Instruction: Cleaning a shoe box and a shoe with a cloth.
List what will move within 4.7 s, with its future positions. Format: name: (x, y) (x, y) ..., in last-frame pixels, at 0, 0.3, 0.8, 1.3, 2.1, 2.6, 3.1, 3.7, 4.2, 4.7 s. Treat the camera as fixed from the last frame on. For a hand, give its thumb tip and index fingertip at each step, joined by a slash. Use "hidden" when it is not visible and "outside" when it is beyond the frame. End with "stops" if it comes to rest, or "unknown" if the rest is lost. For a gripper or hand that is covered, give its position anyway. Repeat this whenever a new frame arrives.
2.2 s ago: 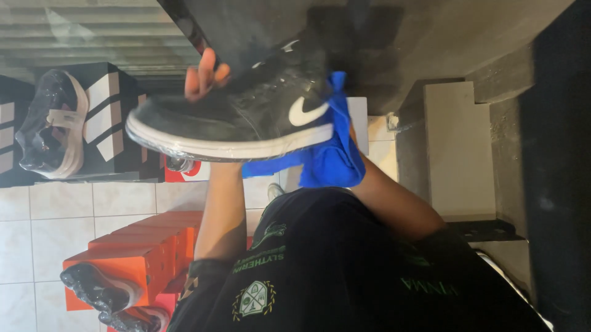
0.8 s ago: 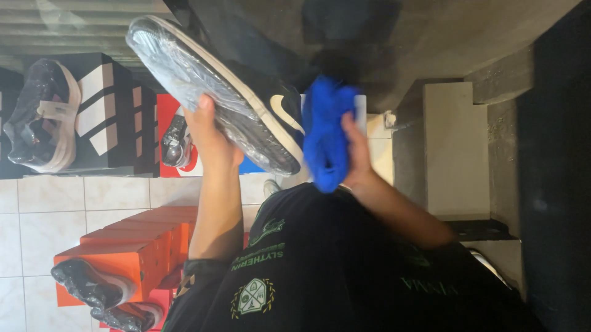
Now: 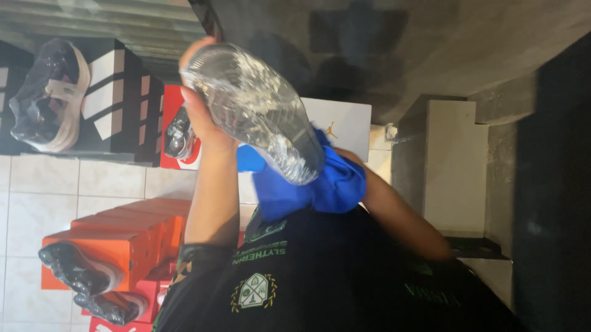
black plastic-wrapped sneaker: (254, 111) (250, 103) (263, 95) (287, 127) (289, 104) (300, 133) (270, 120) (311, 121) (318, 158) (288, 113)
blue cloth: (319, 184) (357, 131) (299, 104) (300, 104) (321, 147) (322, 120) (364, 113) (327, 149) (362, 140) (366, 147)
left hand: (177, 99)/(202, 53) (184, 86)/(200, 41) (263, 111)/(271, 67) (271, 119)/(284, 81) (257, 96)/(264, 58) (297, 128)/(306, 90) (223, 105)/(238, 60) (301, 134)/(303, 86) (301, 145)/(313, 99) (262, 120)/(268, 74)
right hand: (334, 136)/(320, 148) (335, 173)/(347, 138) (296, 176)/(288, 121) (303, 168)/(297, 114) (301, 187)/(304, 144) (310, 167)/(305, 117) (406, 113)/(388, 95) (308, 174)/(319, 125) (366, 136)/(332, 121) (325, 176)/(329, 137)

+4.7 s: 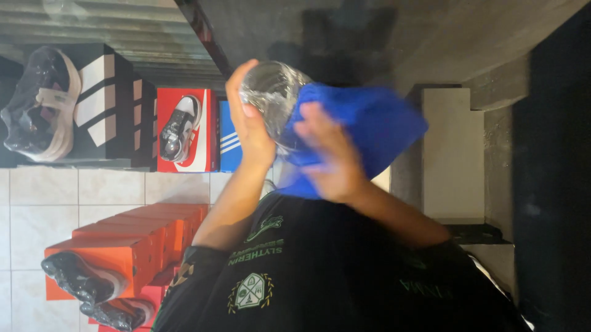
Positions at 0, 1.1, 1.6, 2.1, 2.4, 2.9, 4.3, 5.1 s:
black plastic-wrapped sneaker: (275, 103) (289, 112) (262, 91) (288, 103) (291, 117) (301, 132) (301, 121) (264, 95)
blue cloth: (356, 134) (416, 86) (308, 130) (317, 121) (305, 131) (350, 117) (363, 114) (327, 129)
left hand: (249, 111)/(254, 66) (252, 111)/(255, 61) (215, 91)/(220, 52) (266, 112)/(265, 70) (286, 119)/(287, 79) (257, 115)/(265, 81) (255, 99)/(272, 64) (201, 81)/(215, 53)
right hand: (317, 165)/(319, 126) (461, 83)/(459, 40) (297, 159)/(307, 110) (294, 155)/(337, 85) (290, 155)/(292, 88) (370, 117)/(352, 91) (416, 98)/(398, 68) (320, 150)/(325, 114)

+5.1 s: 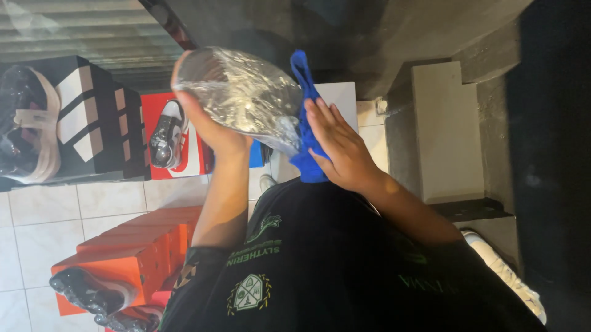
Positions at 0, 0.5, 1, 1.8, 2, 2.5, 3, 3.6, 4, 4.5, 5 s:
black plastic-wrapped sneaker: (242, 97) (285, 101) (302, 151) (336, 111) (350, 87) (319, 105) (315, 109) (318, 107) (319, 107) (339, 114) (438, 149)
blue cloth: (310, 124) (303, 130) (311, 114) (371, 162) (386, 145) (368, 121) (364, 137) (363, 145) (355, 151) (350, 170) (410, 218)
white shoe box: (334, 103) (334, 103) (334, 103) (334, 103) (334, 103) (334, 103) (334, 103) (362, 33) (356, 49) (380, 74) (536, 164)
left hand: (174, 89)/(186, 58) (270, 121)/(265, 75) (295, 122)/(296, 89) (317, 136)/(336, 56) (297, 83)/(305, 45) (277, 99)/(281, 106) (278, 112)/(283, 117) (276, 117)/(268, 118) (279, 105)/(271, 107) (300, 97)/(291, 101) (409, 105)/(391, 107)
right hand: (305, 147)/(306, 109) (305, 128)/(312, 84) (343, 121)/(334, 84) (372, 114)/(358, 147) (398, 105)/(382, 94) (351, 110)/(353, 80) (359, 123)/(361, 113) (352, 130)/(358, 122) (345, 130)/(352, 128) (356, 152)/(364, 151) (431, 204)/(435, 203)

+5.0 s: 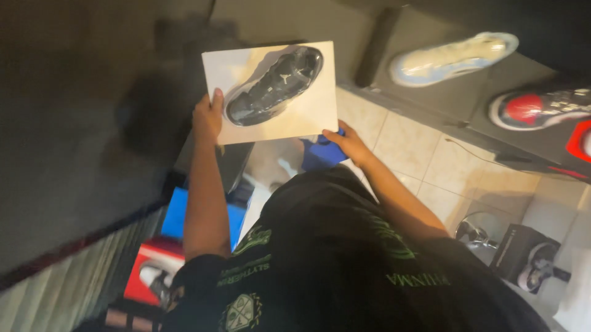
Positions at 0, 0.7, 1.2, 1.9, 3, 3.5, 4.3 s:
black plastic-wrapped sneaker: (275, 86) (323, 41) (335, 26) (336, 28) (344, 22) stops
blue cloth: (323, 154) (324, 124) (329, 100) (326, 105) (359, 105) (357, 117) (244, 166)
white shoe box: (272, 92) (334, 34) (337, 22) (332, 32) (339, 29) stops
left hand: (218, 88)/(216, 99) (277, 18)/(272, 27) (288, 0)/(282, 6) (279, 44)/(267, 32) (350, 89)/(358, 83) (351, 103)/(344, 90) (236, 172)/(228, 169)
right hand: (319, 131)/(325, 119) (346, 98)/(346, 104) (360, 83)/(348, 90) (360, 87)/(345, 92) (393, 107)/(383, 85) (352, 128)/(355, 116) (239, 172)/(235, 159)

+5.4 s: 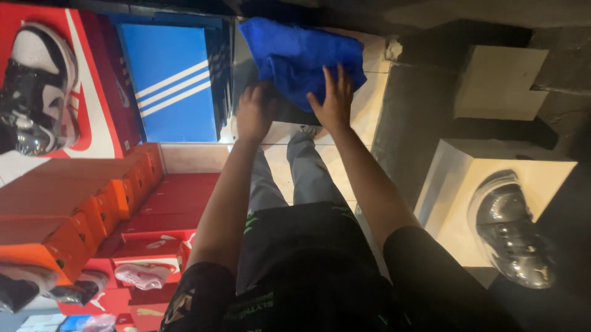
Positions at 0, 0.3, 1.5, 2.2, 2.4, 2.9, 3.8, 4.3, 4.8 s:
blue cloth: (303, 60) (299, 64) (299, 73) (271, 67) (272, 72) (262, 68) (264, 69) (280, 66) (347, 71)
left hand: (274, 103)/(264, 86) (285, 98)/(293, 80) (242, 88)/(234, 69) (238, 89)/(236, 73) (238, 90)/(235, 75) (222, 77)/(232, 73) (211, 82)/(227, 76) (221, 83)/(237, 78) (244, 81)/(243, 79)
right hand: (307, 97)/(320, 71) (310, 113)/(312, 91) (277, 79)/(277, 54) (254, 72)/(256, 42) (260, 78)/(251, 54) (241, 70)/(239, 45) (245, 75)/(245, 47) (256, 72)/(262, 46) (333, 64)/(350, 43)

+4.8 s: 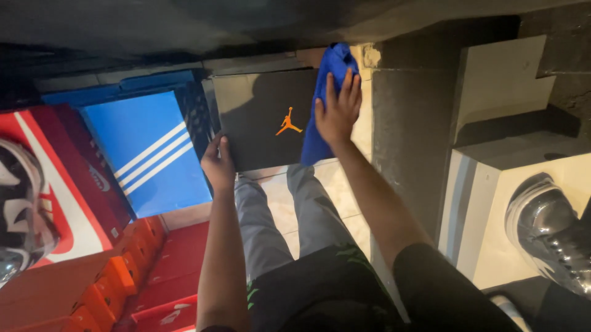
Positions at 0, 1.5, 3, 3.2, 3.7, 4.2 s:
blue cloth: (331, 101) (331, 107) (339, 158) (339, 141) (339, 155) (339, 131)
left hand: (224, 136)/(223, 133) (221, 137)/(217, 127) (242, 117)/(220, 116) (243, 116)/(222, 115) stops
right hand: (314, 97)/(328, 73) (306, 106)/(312, 78) (346, 123)/(348, 117) (347, 104)/(349, 99) (346, 119)/(347, 114) (348, 94)/(350, 89)

